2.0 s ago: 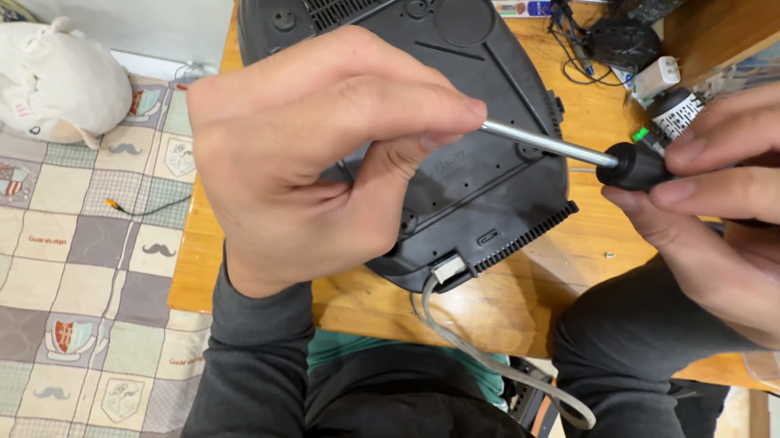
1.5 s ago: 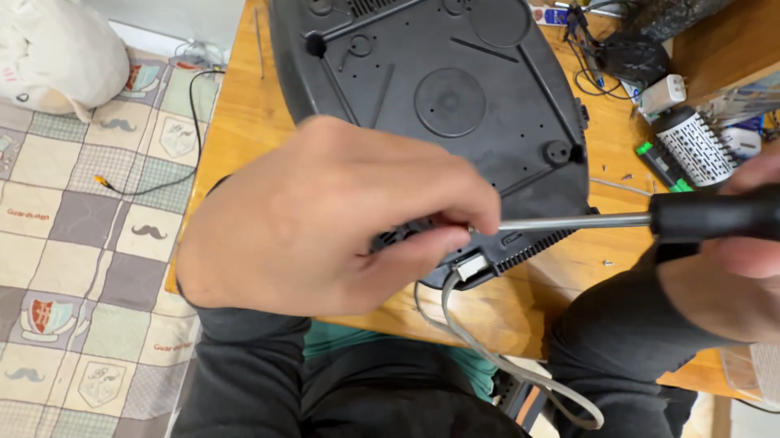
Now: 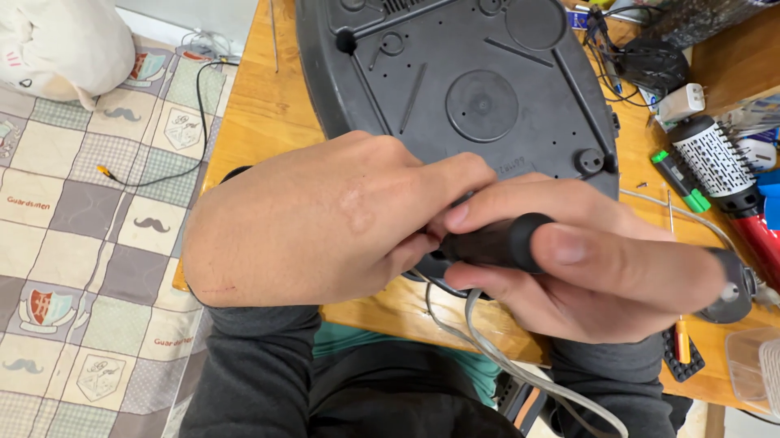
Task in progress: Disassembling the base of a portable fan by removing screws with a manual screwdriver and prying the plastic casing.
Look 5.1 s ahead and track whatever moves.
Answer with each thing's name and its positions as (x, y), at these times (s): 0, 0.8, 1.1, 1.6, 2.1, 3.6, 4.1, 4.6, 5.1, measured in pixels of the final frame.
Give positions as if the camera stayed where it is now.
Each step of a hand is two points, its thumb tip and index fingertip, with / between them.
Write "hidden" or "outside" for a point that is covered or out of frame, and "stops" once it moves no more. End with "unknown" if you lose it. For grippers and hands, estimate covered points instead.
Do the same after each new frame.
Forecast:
black-handled screwdriver: (494, 243) (485, 247) (503, 252) (486, 257) (485, 238) (482, 240) (487, 238) (498, 230) (490, 224)
left hand: (419, 223)/(457, 212) (420, 225)/(458, 213) (433, 219)/(465, 209) (437, 229)/(455, 214) (426, 227)/(448, 210) (473, 144)/(468, 63) stops
right hand: (472, 271)/(507, 230) (495, 271)/(533, 242) (481, 279)/(527, 267) (494, 293)/(495, 253) (484, 272)/(505, 254) (441, 272)/(474, 252) (487, 266)/(490, 255) (449, 256)/(490, 235) (454, 254)/(477, 228)

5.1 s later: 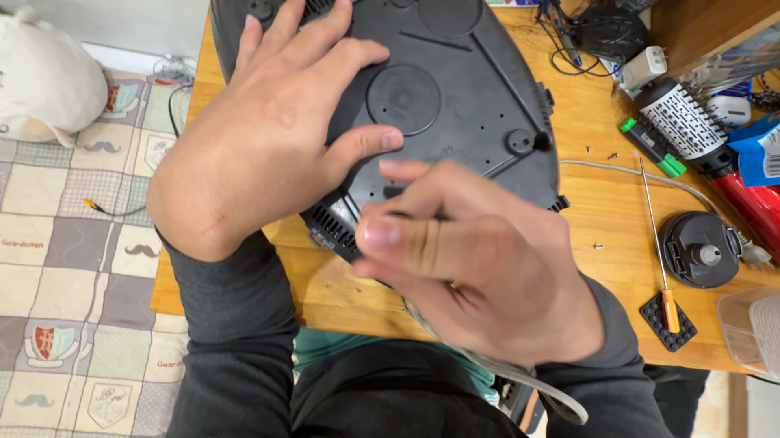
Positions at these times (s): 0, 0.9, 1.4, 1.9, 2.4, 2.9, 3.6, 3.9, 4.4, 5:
black-handled screwdriver: (392, 218) (386, 249) (378, 223) (412, 257) (553, 309) (576, 333) (591, 337) (583, 335) (587, 327) (581, 323)
black plastic fan base: (397, 99) (399, 96) (400, 101) (401, 105) (408, 158) (409, 170) (409, 172) (403, 170) stops
right hand: (372, 252)/(363, 225) (375, 262)/(373, 233) (382, 256)/(360, 239) (442, 263)/(421, 255) (585, 328)/(512, 305) (656, 352)/(552, 303) (651, 380)/(594, 326) (603, 368)/(584, 325) (570, 360)/(629, 348) (550, 354)/(564, 283)

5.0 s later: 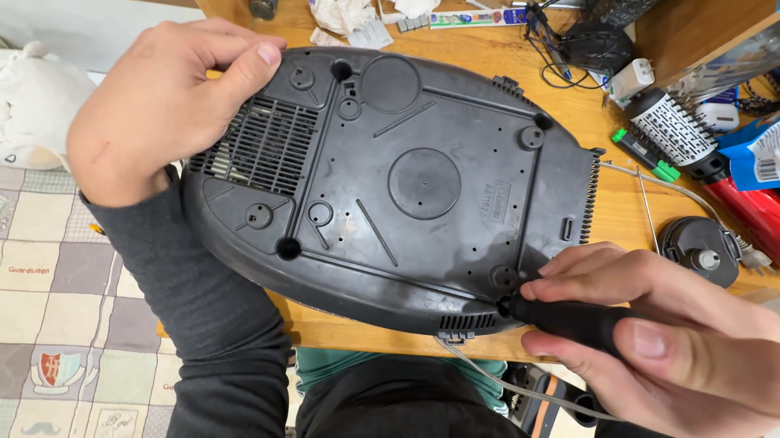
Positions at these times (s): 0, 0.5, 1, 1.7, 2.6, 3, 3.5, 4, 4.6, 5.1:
black-handled screwdriver: (567, 320) (575, 314) (568, 311) (570, 306) (585, 305) (599, 320) (578, 318) outside (634, 115) (680, 88)
black plastic fan base: (400, 186) (404, 185) (405, 183) (405, 183) (402, 182) (407, 186) (399, 185) (367, 188) (370, 185) (397, 182)
left hand: (274, 47)/(247, 95) (279, 44)/(237, 93) (277, 45)/(261, 90) (278, 44)/(253, 92) (277, 43)/(253, 96) (273, 44)/(224, 94) (271, 42)/(227, 94) (253, 50)/(264, 64) (257, 49)/(270, 29) (264, 61)/(250, 9)
right hand: (539, 351)/(550, 282) (541, 329)/(552, 286) (561, 331)/(533, 282) (552, 313)/(543, 292) (571, 320)/(547, 283) (598, 330)/(545, 292) (610, 342)/(549, 304) outside (614, 154)/(621, 161) (656, 115)/(654, 113)

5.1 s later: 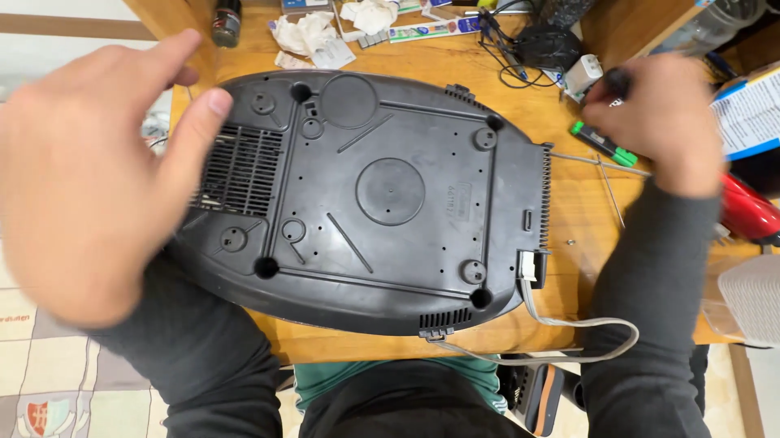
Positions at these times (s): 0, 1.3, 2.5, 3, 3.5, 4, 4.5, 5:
black-handled screwdriver: (618, 83) (700, 78) (580, 38) (540, 58) (501, 77) (472, 54) (473, 77) (476, 73)
black plastic fan base: (366, 196) (374, 187) (391, 214) (378, 207) stops
small metal screw: hidden hidden (299, 52) (331, 84) (331, 80) (303, 43) (293, 47) (293, 47)
left hand: (223, 94)/(204, 46) (229, 52)/(225, 37) (291, 51)/(311, 47) (327, 80)/(350, 77) (326, 77)/(353, 70) (295, 29)/(315, 24) (286, 25)/(290, 30) (280, 26)/(286, 33)
right hand: (601, 108)/(599, 107) (737, 104)/(701, 59) (605, 76)/(630, 48) unknown

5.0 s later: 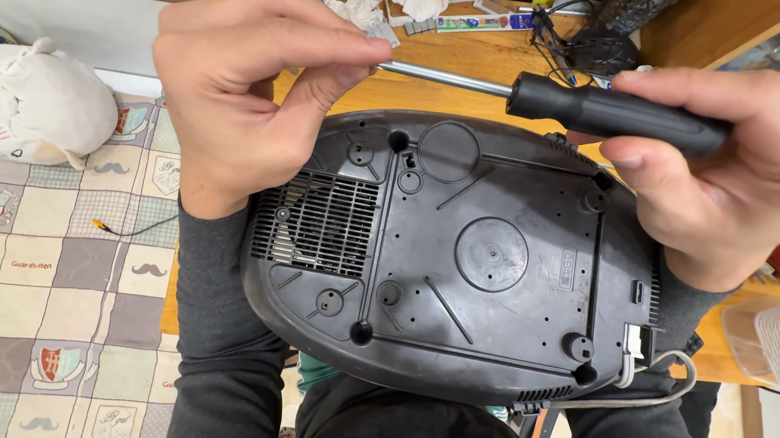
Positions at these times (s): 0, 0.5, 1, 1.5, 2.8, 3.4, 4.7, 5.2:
black-handled screwdriver: (561, 103) (561, 92) (563, 97) (587, 52) (484, 44) (476, 49) (424, 82) (436, 83)
small metal screw: (379, 64) (381, 61) (403, 93) (423, 122) hidden hidden hidden hidden
left hand: (368, 40)/(376, 49) (373, 40)/(382, 49) (380, 54)/(390, 66) (429, 126)/(440, 101) (401, 138)/(447, 73) (400, 138)/(445, 89) (320, 32)/(300, 54) (356, 103)/(348, 65)
right hand: (613, 138)/(642, 77) (599, 128)/(650, 69) (592, 123)/(646, 83) (599, 120)/(629, 66) (473, 77)/outside (465, 86)/outside (418, 117)/(443, 43) (432, 119)/(462, 46)

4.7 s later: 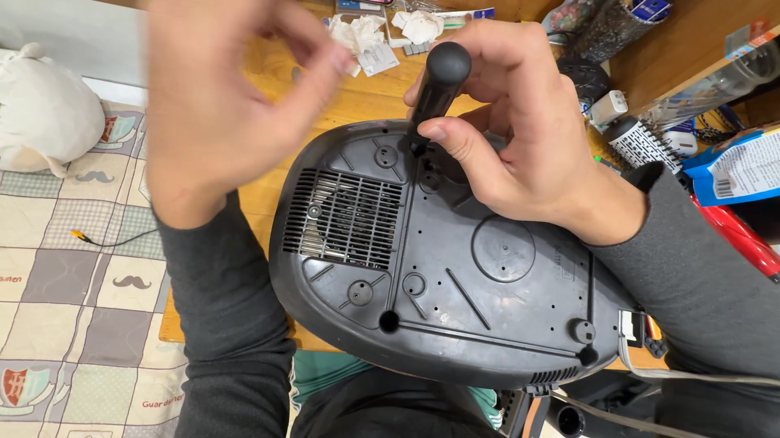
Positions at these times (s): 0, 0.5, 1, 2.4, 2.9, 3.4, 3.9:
black-handled screwdriver: (436, 91) (446, 92) (447, 86) (446, 96) (446, 99) (445, 89) (455, 86)
left hand: (337, 44)/(319, 64) (368, 110)/(361, 75) (353, 171)/(350, 136) (350, 174)/(346, 141) (352, 170)/(346, 141) stops
right hand: (430, 122)/(454, 57) (442, 125)/(470, 61) (442, 109)/(469, 28) (427, 126)/(461, 46) (433, 128)/(470, 43) (441, 117)/(479, 50) (430, 121)/(476, 41)

